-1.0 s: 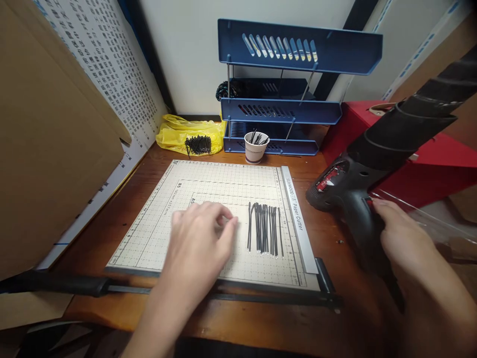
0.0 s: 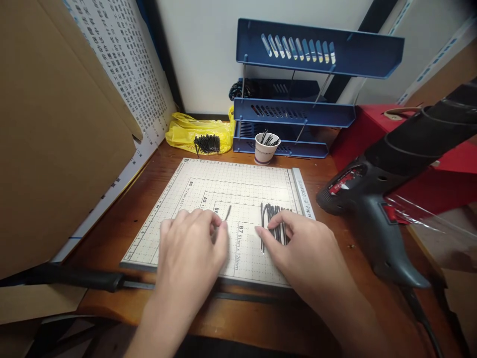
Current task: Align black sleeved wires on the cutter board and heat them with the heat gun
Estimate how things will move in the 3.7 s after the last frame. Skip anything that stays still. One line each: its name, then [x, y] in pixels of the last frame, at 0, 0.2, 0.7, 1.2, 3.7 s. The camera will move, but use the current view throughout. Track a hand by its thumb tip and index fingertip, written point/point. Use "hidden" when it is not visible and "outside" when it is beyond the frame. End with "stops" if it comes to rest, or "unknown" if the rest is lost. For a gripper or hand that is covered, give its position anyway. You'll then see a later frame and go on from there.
bunch of black sleeved wires: [275, 221] [275, 219] [276, 232] [278, 233] [280, 229]
single black sleeved wire: [226, 217] [240, 214] [256, 216] [259, 229] [205, 220]
left hand: [222, 223]/[221, 232] [234, 222]/[232, 231] [251, 222]/[250, 232] [265, 259]/[258, 236] [267, 223]/[264, 230]
right hand: [262, 228]/[271, 232] [263, 229]/[268, 232] [278, 210]/[273, 214] [273, 202]/[261, 201] [360, 213]/[371, 209]

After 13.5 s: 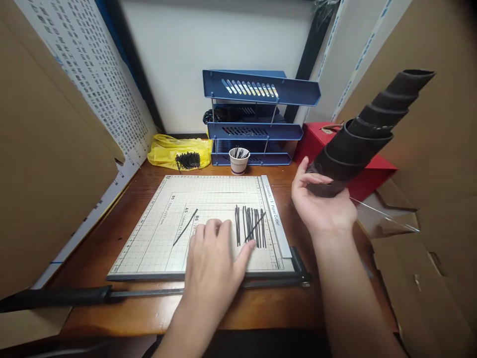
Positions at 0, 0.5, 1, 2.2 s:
black heat gun: [335, 169] [324, 173] [324, 177] [324, 177]
bunch of black sleeved wires: [251, 226] [249, 217] [238, 228] [242, 235]
left hand: [246, 238]/[233, 227] [245, 231]/[245, 227] [232, 236]/[238, 233] [237, 237]/[235, 243]
right hand: [342, 183]/[327, 167] [327, 192]/[311, 172] [326, 194]/[294, 178] [250, 240]/[259, 253]

